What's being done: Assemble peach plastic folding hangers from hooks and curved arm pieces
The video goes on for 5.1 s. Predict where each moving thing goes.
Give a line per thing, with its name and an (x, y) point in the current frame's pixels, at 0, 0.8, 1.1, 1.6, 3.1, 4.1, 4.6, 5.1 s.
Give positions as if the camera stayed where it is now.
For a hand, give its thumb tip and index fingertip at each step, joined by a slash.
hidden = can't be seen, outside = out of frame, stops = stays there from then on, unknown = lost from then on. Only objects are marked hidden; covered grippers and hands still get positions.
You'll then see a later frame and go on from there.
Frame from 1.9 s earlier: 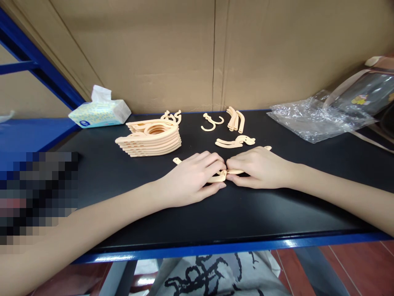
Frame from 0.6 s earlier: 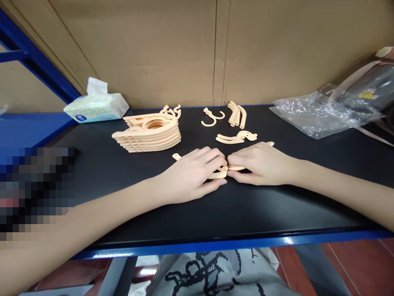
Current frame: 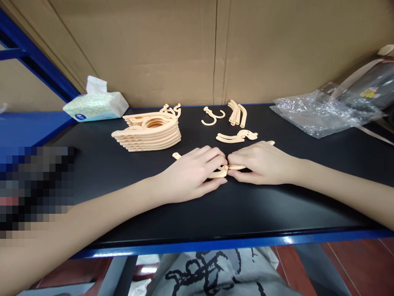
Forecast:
peach curved hanger arm: (212, 174) (212, 174) (213, 174) (213, 174) (214, 171) (217, 170) (222, 173) (222, 174)
left hand: (225, 181)/(224, 173) (226, 181)/(225, 173) (225, 180)/(224, 174) (226, 179)/(224, 172) (230, 180)/(224, 170) (231, 177)/(226, 173) (233, 180)/(223, 178) (234, 182)/(225, 179)

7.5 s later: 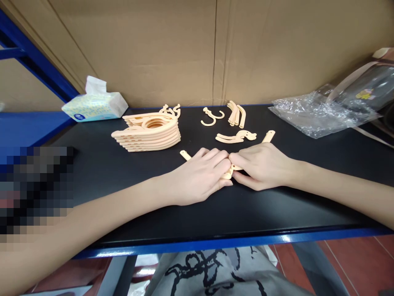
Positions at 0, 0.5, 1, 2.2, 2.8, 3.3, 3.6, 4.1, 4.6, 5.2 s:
peach curved hanger arm: (225, 176) (225, 176) (222, 178) (213, 166) (214, 169) (217, 178) (217, 175) (216, 171) stops
left hand: (233, 182)/(221, 179) (232, 182)/(222, 180) (235, 188)/(224, 182) (228, 168)/(218, 168) (228, 172)/(218, 174) (233, 183)/(219, 182) (232, 180)/(219, 179) (233, 177)/(221, 177) (232, 176)/(221, 176) (230, 174)/(217, 175)

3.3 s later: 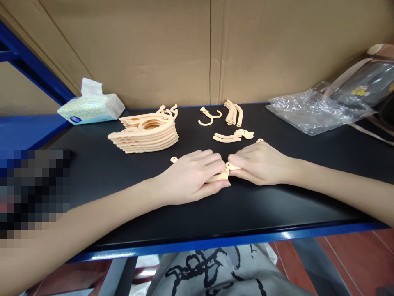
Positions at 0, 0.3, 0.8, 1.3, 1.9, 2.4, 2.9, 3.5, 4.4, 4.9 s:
peach curved hanger arm: (215, 178) (215, 174) (214, 170) (213, 170) (212, 168) (212, 170) (213, 170) (212, 171) stops
left hand: (230, 182)/(217, 181) (229, 179)/(217, 179) (230, 176)/(219, 176) (229, 175)/(218, 176) (228, 173)/(215, 175) (227, 173)/(215, 175) (227, 174)/(214, 175) (228, 176)/(214, 175) stops

